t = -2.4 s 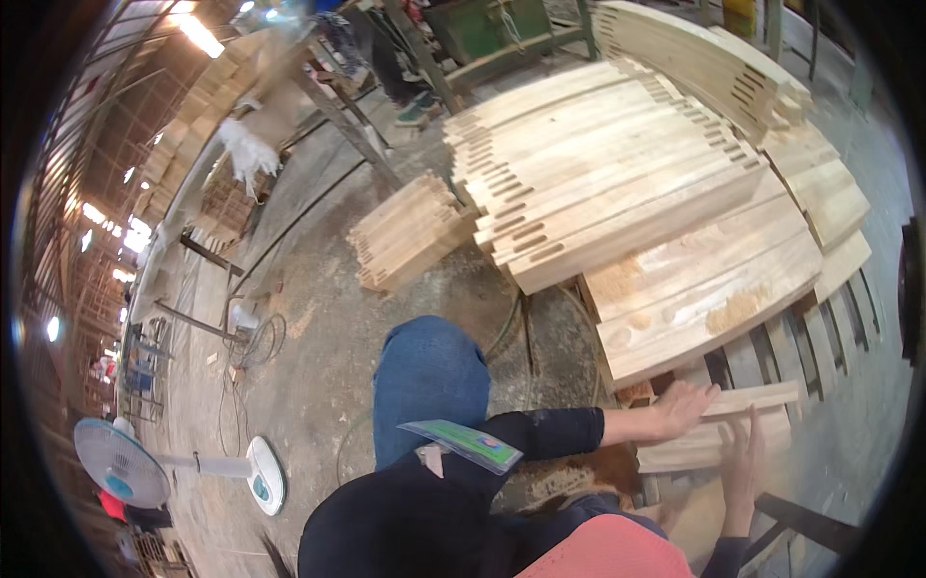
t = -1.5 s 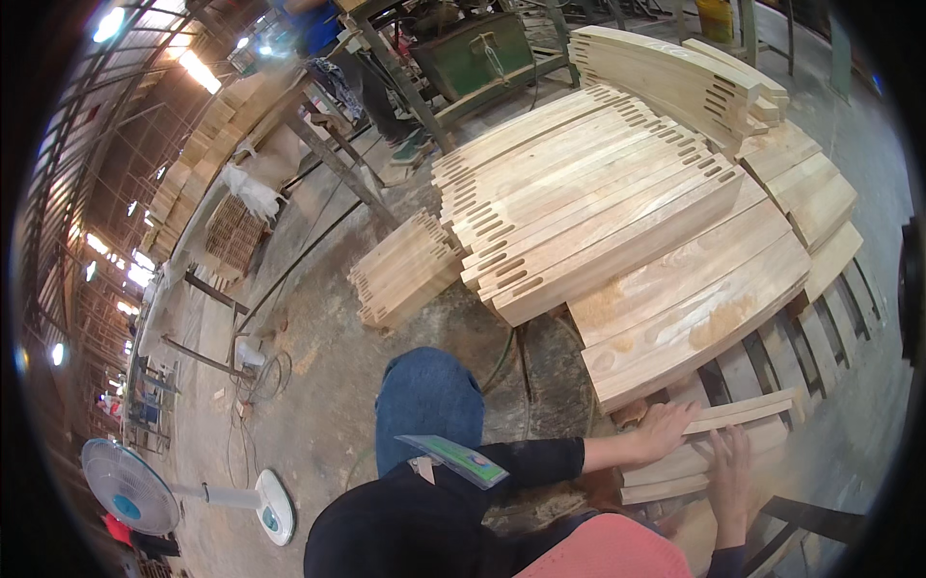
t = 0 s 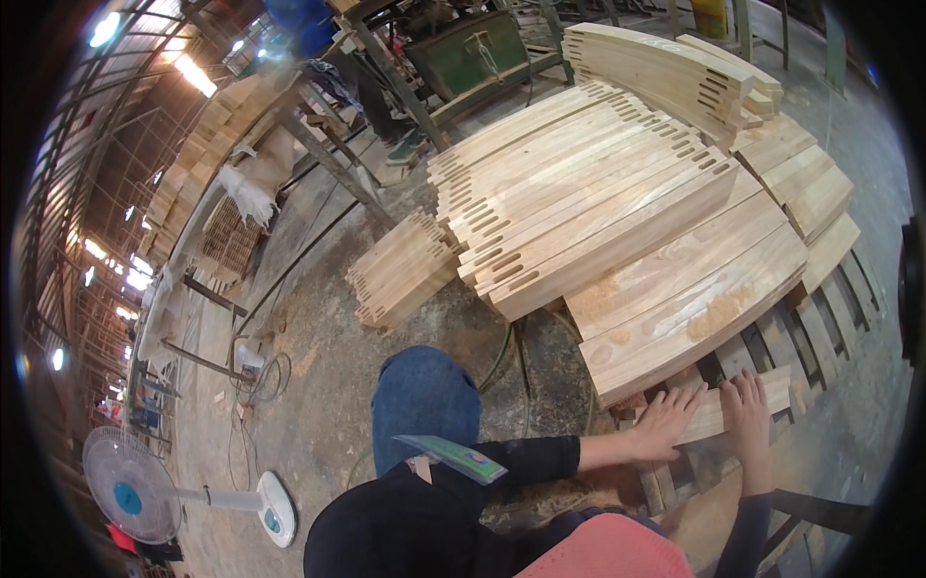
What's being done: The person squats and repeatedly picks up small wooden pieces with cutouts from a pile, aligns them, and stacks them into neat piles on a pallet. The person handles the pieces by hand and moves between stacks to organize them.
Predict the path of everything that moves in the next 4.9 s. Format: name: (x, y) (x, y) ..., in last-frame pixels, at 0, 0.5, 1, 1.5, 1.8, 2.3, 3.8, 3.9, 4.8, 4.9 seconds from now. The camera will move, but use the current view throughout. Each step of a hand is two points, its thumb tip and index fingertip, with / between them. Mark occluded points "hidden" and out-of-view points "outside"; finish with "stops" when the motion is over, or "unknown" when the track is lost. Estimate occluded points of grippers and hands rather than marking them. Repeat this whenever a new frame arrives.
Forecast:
bundle of short slotted wooden slats: (709, 410) (750, 410) (710, 415) (742, 413) (739, 414) (803, 455) (723, 473) (712, 470) (519, 422) (502, 411)
left hand: (682, 450)/(703, 383) (704, 444)/(743, 372) (679, 454)/(709, 389) (668, 458)/(704, 386) (687, 449)/(710, 377) (735, 362)/(730, 309) (688, 503)/(726, 429) (686, 500)/(727, 430) (497, 438)/(560, 407) (486, 428)/(545, 399)
right hand: (727, 423)/(728, 380) (771, 425)/(777, 383) (719, 429)/(718, 378) (712, 438)/(713, 377) (712, 430)/(706, 385) (786, 469)/(809, 455) (763, 488)/(768, 432) (761, 487)/(764, 430) (568, 472)/(561, 476) (565, 474)/(558, 481)

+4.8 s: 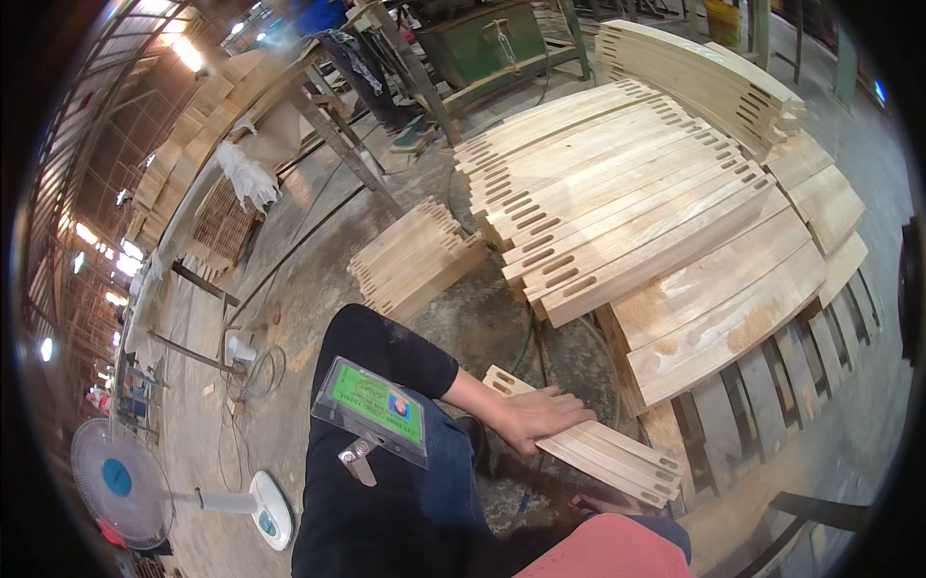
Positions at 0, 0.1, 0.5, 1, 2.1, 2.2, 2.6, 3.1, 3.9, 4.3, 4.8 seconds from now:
bundle of short slotted wooden slats: (582, 439) (564, 428) (476, 370) (410, 290) (477, 319) stops
bundle of short slotted wooden slats: (842, 266) (842, 266) (842, 266) (842, 266) (842, 266) (842, 266) (842, 295) (809, 384) (764, 439) (779, 409) (756, 410)
left hand: (528, 447)/(595, 414) (515, 436)/(579, 406) (464, 401)/(486, 359) (427, 320)/(414, 285) (451, 360)/(462, 337) (443, 366)/(454, 343) (439, 368)/(450, 345) (557, 453)/(561, 441) (758, 441)/(749, 400) (740, 457)/(769, 377) (719, 453)/(747, 384)
right hand: (590, 477)/(580, 480) (586, 479)/(576, 485) (583, 488)/(583, 502) (580, 491)/(575, 506) (832, 305)/(821, 320) (827, 288)/(817, 309) (839, 299)/(831, 306) (781, 438)/(771, 436) (710, 506)/(694, 479) (773, 518)/(771, 493) (753, 446)/(774, 409)

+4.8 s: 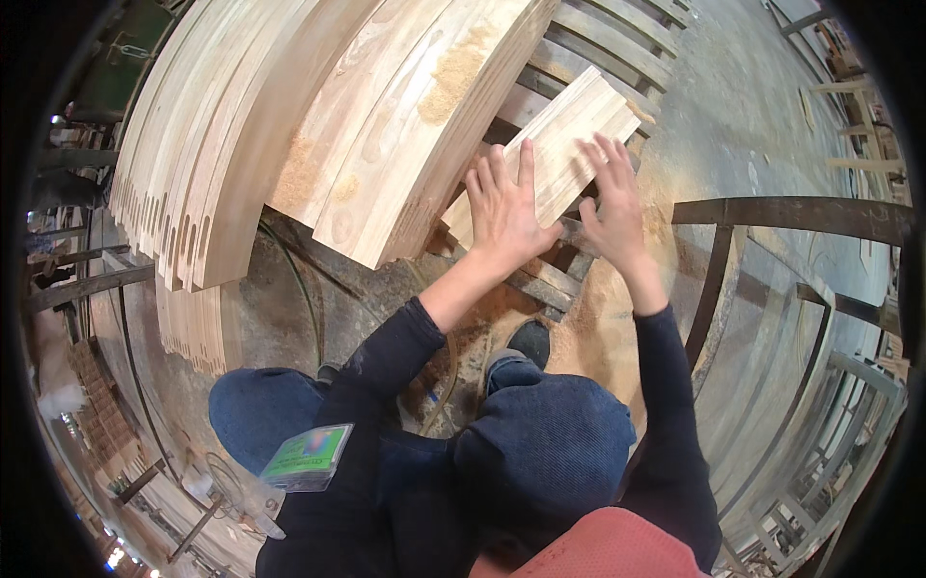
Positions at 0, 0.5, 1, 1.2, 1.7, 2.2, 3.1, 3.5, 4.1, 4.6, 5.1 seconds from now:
bundle of short slotted wooden slats: (543, 162) (547, 193) (556, 170) (551, 170) (546, 180) (550, 188) (547, 191) (557, 190) (548, 194) (538, 201) (555, 204)
left hand: (555, 222)/(524, 136) (563, 253)/(553, 162) (575, 234)/(543, 149) (573, 218)/(535, 149) (540, 179)/(516, 130) (535, 186)/(512, 144) (535, 198)/(511, 153) (545, 191)/(518, 128) (530, 186)/(509, 142) (522, 203)/(501, 150) (552, 223)/(511, 169)
right hand: (591, 191)/(584, 140) (605, 190)/(549, 137) (604, 195)/(547, 136) (594, 205)/(546, 145) (594, 209)/(568, 165) (599, 192)/(568, 175) (603, 212)/(567, 187) (615, 197)/(579, 181) (604, 212)/(574, 196) (568, 217)/(549, 204) (589, 239)/(607, 169)

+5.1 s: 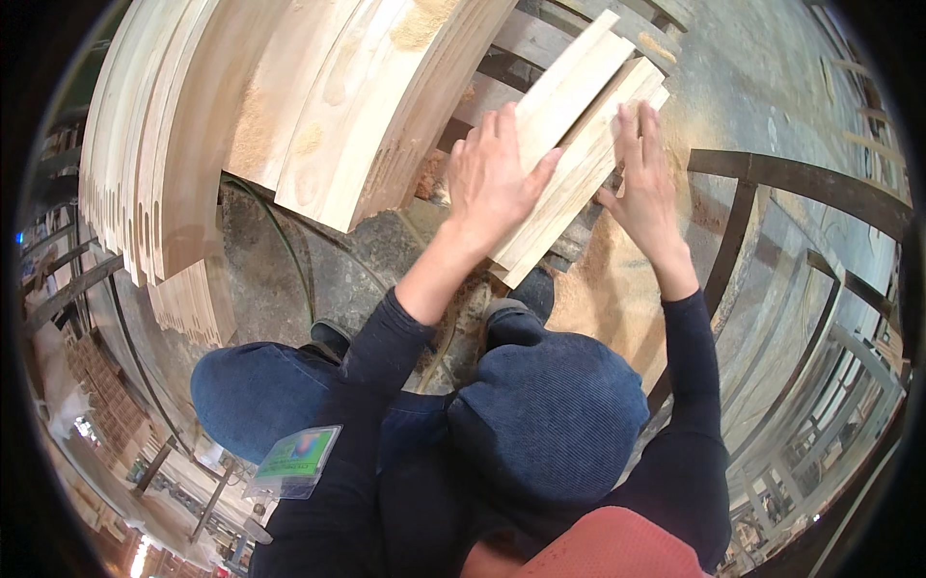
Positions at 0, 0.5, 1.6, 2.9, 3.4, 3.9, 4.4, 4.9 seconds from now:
bundle of short slotted wooden slats: (564, 144) (556, 138) (555, 151) (475, 244) (295, 325) (142, 278) (149, 267) (132, 269)
left hand: (559, 164)/(511, 102) (572, 184)/(520, 91) (543, 123)/(521, 108) (455, 348)/(430, 213) (297, 357)/(262, 296) (159, 276)/(120, 269) (155, 271)/(127, 265) (98, 290)/(86, 272)
right hand: (600, 182)/(624, 107) (592, 177)/(642, 144) (618, 133)/(607, 118) (601, 168)/(575, 143) (442, 252)/(430, 234) (431, 259)/(437, 250) (432, 265)/(439, 261) (443, 266)/(435, 252)

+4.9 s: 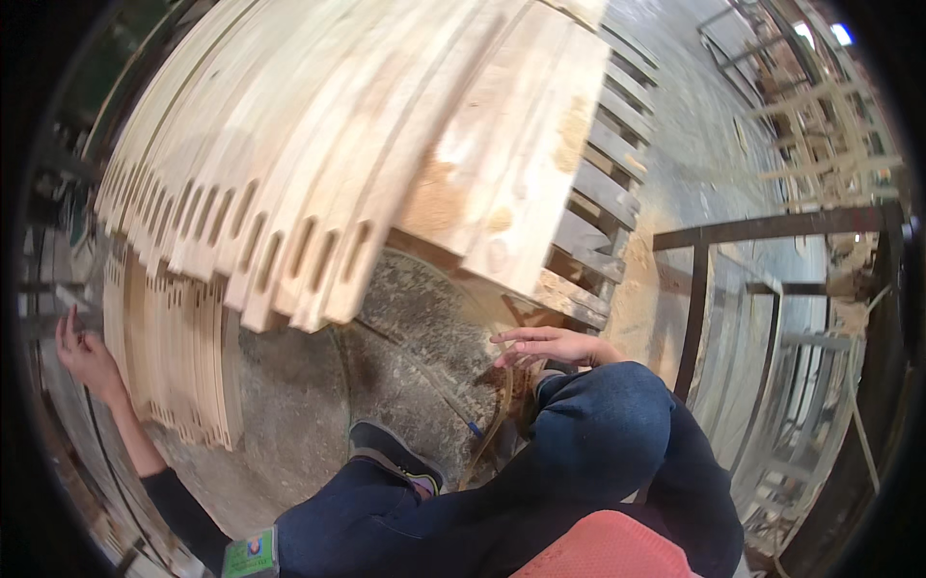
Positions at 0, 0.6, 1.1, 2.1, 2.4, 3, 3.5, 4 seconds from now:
bundle of short slotted wooden slats: hidden hidden hidden (587, 40) (602, 36) (630, 62) (645, 67) (657, 191)
left hand: (80, 333)/(70, 302) (508, 276)/(553, 219) (529, 292)/(553, 248) (526, 290)/(549, 260) (531, 289)/(550, 259) (525, 283)/(548, 255) (527, 284)/(549, 254) (668, 233)/(596, 190)
right hand: (516, 348)/(495, 341) (622, 59)/(612, 56) (560, 30)/outside (594, 15)/(584, 24) (614, 28)/(599, 34) (639, 66)/(619, 65) (658, 81)/(638, 80) (658, 267)/(638, 242)

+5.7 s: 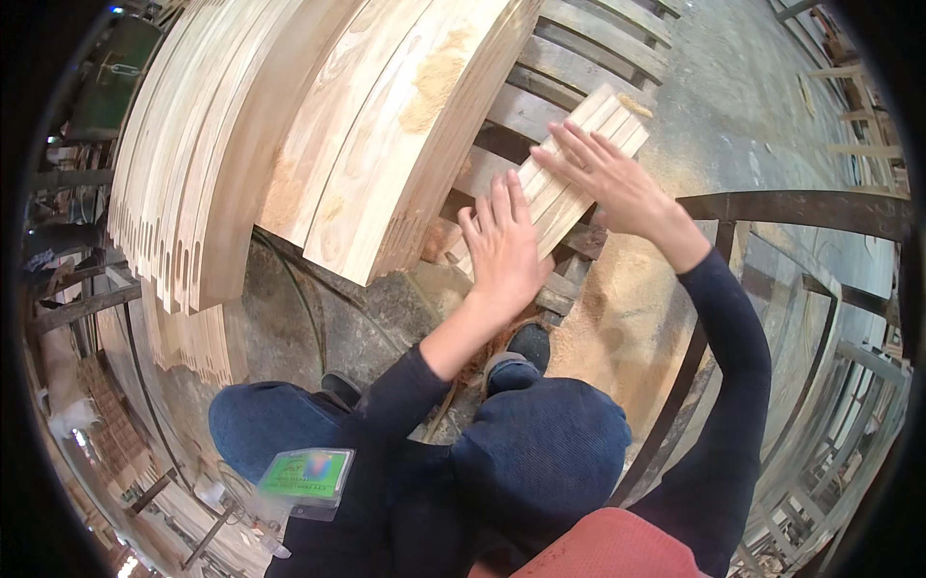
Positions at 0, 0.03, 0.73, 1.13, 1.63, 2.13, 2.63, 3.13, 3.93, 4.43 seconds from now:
bundle of short slotted wooden slats: (550, 181) (540, 175) (550, 159) (537, 171) (533, 184) (564, 214) (565, 227) (577, 199) (579, 169) (238, 347)
left hand: (550, 253)/(513, 159) (542, 251)/(507, 161) (530, 222)/(510, 119) (530, 238)/(505, 156) (544, 180)/(512, 149) (519, 181)/(552, 186) (554, 157)/(555, 159) (620, 246)/(561, 129) (590, 252)/(508, 103) (283, 400)/(197, 307)
right hand: (600, 195)/(534, 146) (592, 193)/(528, 145) (578, 142)/(534, 91) (569, 207)/(520, 142) (614, 199)/(593, 183) (624, 166)/(558, 127) (647, 178)/(578, 125) (693, 160)/(642, 110) (762, 139)/(717, 91) (386, 310)/(382, 260)

